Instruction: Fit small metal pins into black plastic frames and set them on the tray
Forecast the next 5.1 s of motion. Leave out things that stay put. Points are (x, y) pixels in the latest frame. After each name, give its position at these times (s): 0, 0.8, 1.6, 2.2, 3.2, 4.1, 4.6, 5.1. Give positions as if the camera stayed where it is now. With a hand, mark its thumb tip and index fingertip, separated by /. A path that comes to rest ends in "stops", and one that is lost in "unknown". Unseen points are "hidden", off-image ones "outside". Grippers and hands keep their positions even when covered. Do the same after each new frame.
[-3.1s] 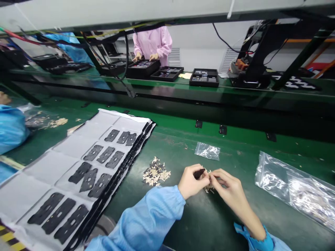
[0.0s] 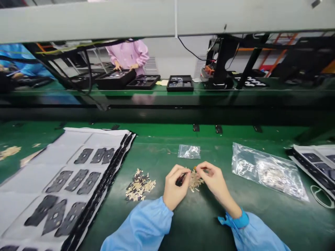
black plastic frame: (181, 180) (178, 175) (179, 164) (181, 164) (183, 166) stops
small gold and black pin strip: (195, 169) (192, 171) (188, 169) (188, 170) (190, 172) (189, 172) hidden hidden
left hand: (189, 175)/(193, 175) (189, 171)/(191, 172) (182, 164)/(180, 159) (183, 165)/(181, 160) (186, 167)/(185, 162) stops
right hand: (196, 168)/(196, 171) (194, 171)/(193, 172) (193, 172)/(188, 172) (194, 171)/(189, 175) (191, 173)/(192, 174) stops

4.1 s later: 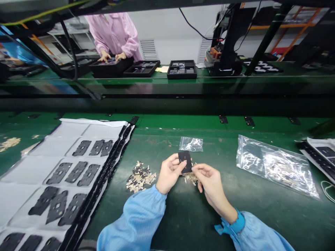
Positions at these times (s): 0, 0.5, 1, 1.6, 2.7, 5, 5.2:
black plastic frame: (185, 162) (185, 162) (186, 162) (187, 162) hidden (212, 123) (212, 123)
black plastic frame: hidden hidden hidden hidden hidden (159, 103) (199, 138)
left hand: (188, 162)/(187, 156) (187, 161)/(187, 155) (187, 161)/(187, 155) (186, 162)/(187, 157) (191, 171)/(195, 171) (166, 107)/(168, 107) (193, 137)/(201, 141)
right hand: (193, 168)/(193, 169) (194, 167)/(194, 171) (194, 168)/(194, 170) (197, 168)/(194, 165) (204, 174)/(193, 172) (211, 153)/(205, 152) (224, 149)/(211, 149)

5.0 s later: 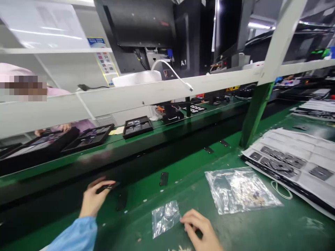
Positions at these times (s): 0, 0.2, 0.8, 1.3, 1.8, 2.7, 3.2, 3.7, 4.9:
black plastic frame: (108, 187) (166, 213) outside outside outside outside outside outside outside
left hand: (119, 186)/(122, 184) (159, 215)/(168, 216) outside/(168, 241) outside outside outside outside outside outside
right hand: (186, 222)/(180, 223) (193, 212)/(182, 220) outside (181, 244)/(179, 240) (178, 248)/(178, 245) outside outside outside outside

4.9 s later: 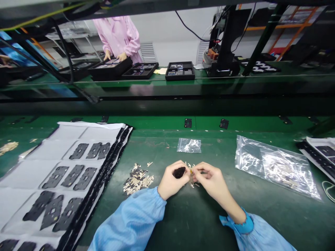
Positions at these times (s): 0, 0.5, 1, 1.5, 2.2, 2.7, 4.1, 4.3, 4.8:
black plastic frame: (179, 172) (177, 168) (179, 171) (179, 172) (179, 171) (179, 178) (175, 173) (174, 165) (178, 160)
small gold and black pin strip: (191, 171) (190, 166) (192, 168) (189, 170) (199, 163) (194, 168) (197, 166) (191, 168) (186, 166)
left hand: (188, 172)/(190, 175) (188, 169)/(188, 169) (191, 170)/(191, 171) (187, 171)/(190, 174) (186, 170)/(184, 174) (190, 173)/(194, 170) (182, 167)/(182, 166) (177, 163)/(175, 160) (181, 161)/(179, 155)
right hand: (194, 170)/(193, 173) (196, 169)/(190, 166) (192, 170)/(192, 172) (191, 172)/(189, 175) (200, 162)/(201, 164) (194, 168)/(195, 171) (197, 167)/(197, 168) (196, 169)/(194, 171) (195, 170)/(189, 168)

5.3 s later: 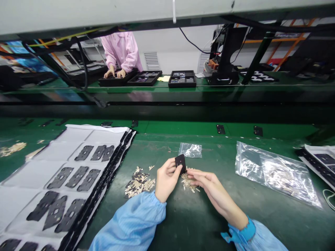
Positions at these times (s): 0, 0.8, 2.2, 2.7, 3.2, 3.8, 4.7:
black plastic frame: (181, 164) (181, 165) (184, 168) (185, 171) (185, 169) (185, 169) (187, 174)
left hand: (183, 166)/(181, 160) (184, 166)/(182, 160) (187, 169)/(185, 163) (187, 170)/(186, 164) (186, 169)/(185, 163) (187, 170)/(185, 163) (189, 173)/(187, 168)
right hand: (195, 173)/(189, 172) (197, 173)/(192, 172) (190, 179)/(192, 177) (192, 178)/(192, 180) (191, 182)/(192, 179) (193, 180)/(193, 177) (194, 182)/(191, 176)

